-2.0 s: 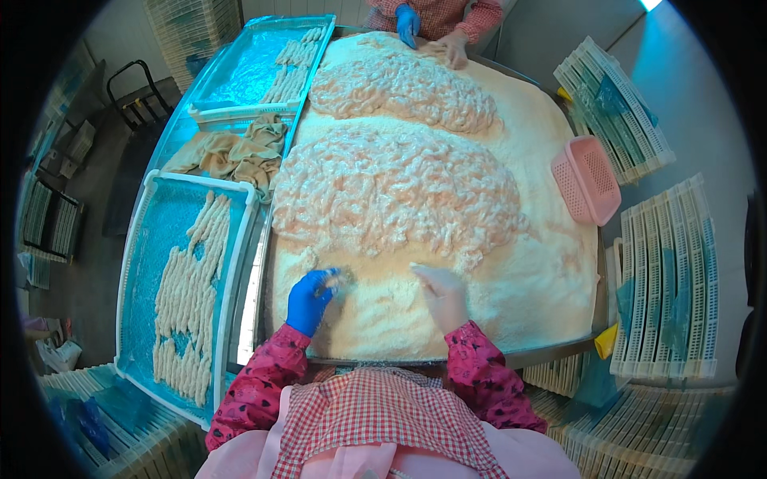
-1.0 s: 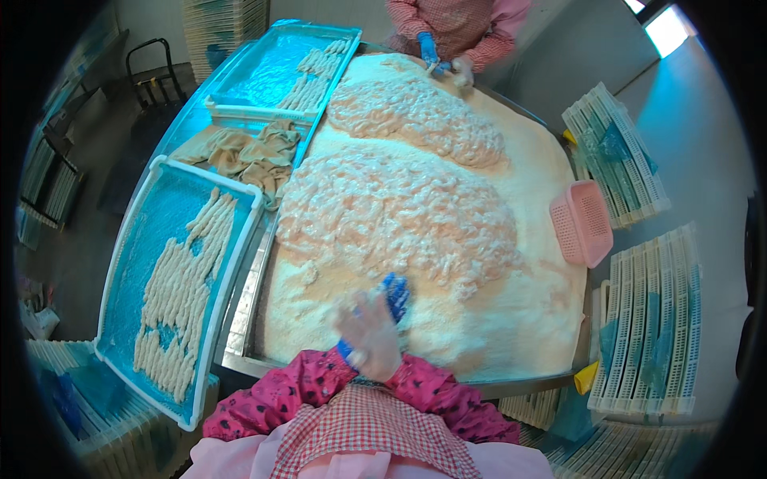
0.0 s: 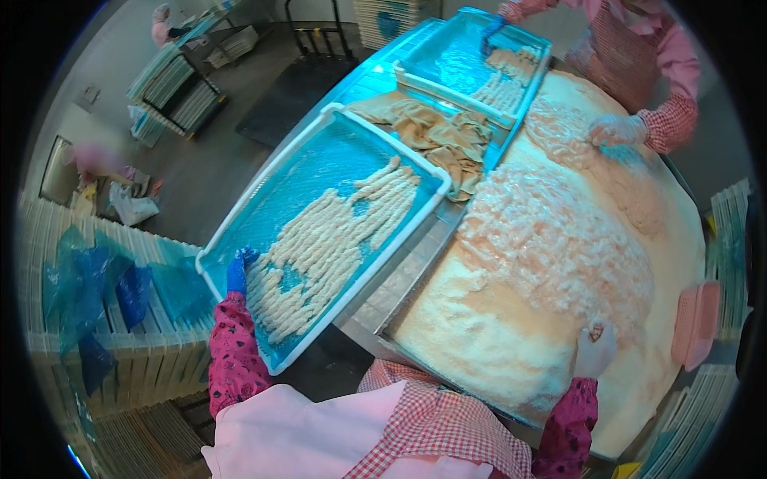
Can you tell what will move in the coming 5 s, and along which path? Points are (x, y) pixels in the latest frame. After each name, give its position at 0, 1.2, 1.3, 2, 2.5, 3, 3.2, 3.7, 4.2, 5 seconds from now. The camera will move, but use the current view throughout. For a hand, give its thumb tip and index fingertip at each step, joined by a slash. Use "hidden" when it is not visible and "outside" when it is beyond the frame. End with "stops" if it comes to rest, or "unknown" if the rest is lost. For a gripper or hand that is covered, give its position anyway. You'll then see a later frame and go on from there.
flour-coated meat strip: hidden (531, 335) (519, 334) (497, 323) (480, 315) (468, 311) (399, 264) (461, 332) (459, 319) (504, 318)
left hand: (237, 252)/(246, 248) (505, 347)/(519, 327) (502, 340)/(512, 324) (445, 323)/(459, 302) (478, 297)/(493, 292) (446, 299)/(467, 296) (383, 245)/(399, 229) (452, 326)/(468, 319) (457, 329)/(463, 301) (500, 295)/(526, 288)
right hand: (589, 330)/(597, 328) (538, 351)/(551, 337) (528, 349)/(539, 332) (535, 347)/(533, 340) (538, 346)/(557, 324) (477, 336)/(495, 290) (436, 308)/(439, 287) (552, 361)/(555, 348) (546, 348)/(554, 336) (536, 337)/(543, 321)

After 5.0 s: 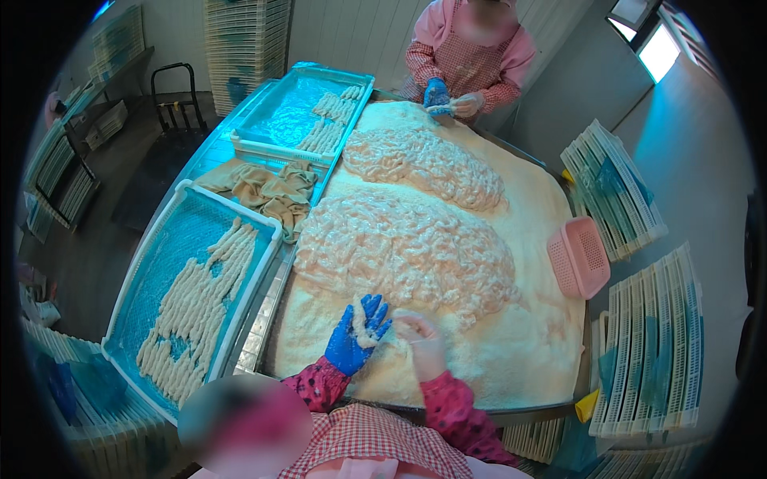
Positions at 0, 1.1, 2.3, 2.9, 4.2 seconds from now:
flour-coated meat strip: (361, 326) (392, 305) (330, 327) (139, 342) (144, 341)
left hand: (348, 307)/(371, 294) (388, 334)/(385, 291) (327, 307)/(347, 298) (128, 329)/(136, 327) (321, 359)/(319, 328)
right hand: (395, 330)/(396, 316) (390, 376)/(400, 305) (345, 313)/(363, 267) (397, 251)/(393, 247) (418, 330)/(419, 319)

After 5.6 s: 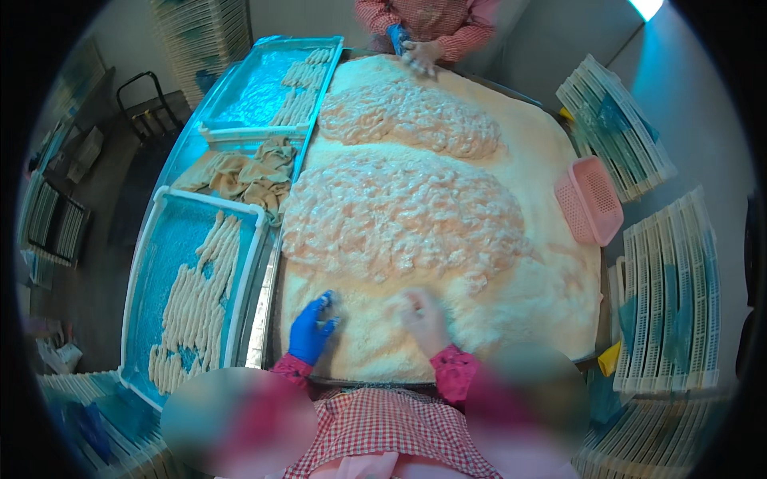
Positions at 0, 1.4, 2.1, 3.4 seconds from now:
flour-coated meat strip: (332, 307) (379, 304) (337, 314) (320, 319)
left hand: (336, 322)/(327, 296) (353, 321)/(356, 301) (307, 304)/(340, 294) (305, 302)/(328, 292)
right hand: (396, 313)/(402, 294) (408, 326)/(406, 304) (358, 325)/(368, 289) (417, 314)/(416, 299)

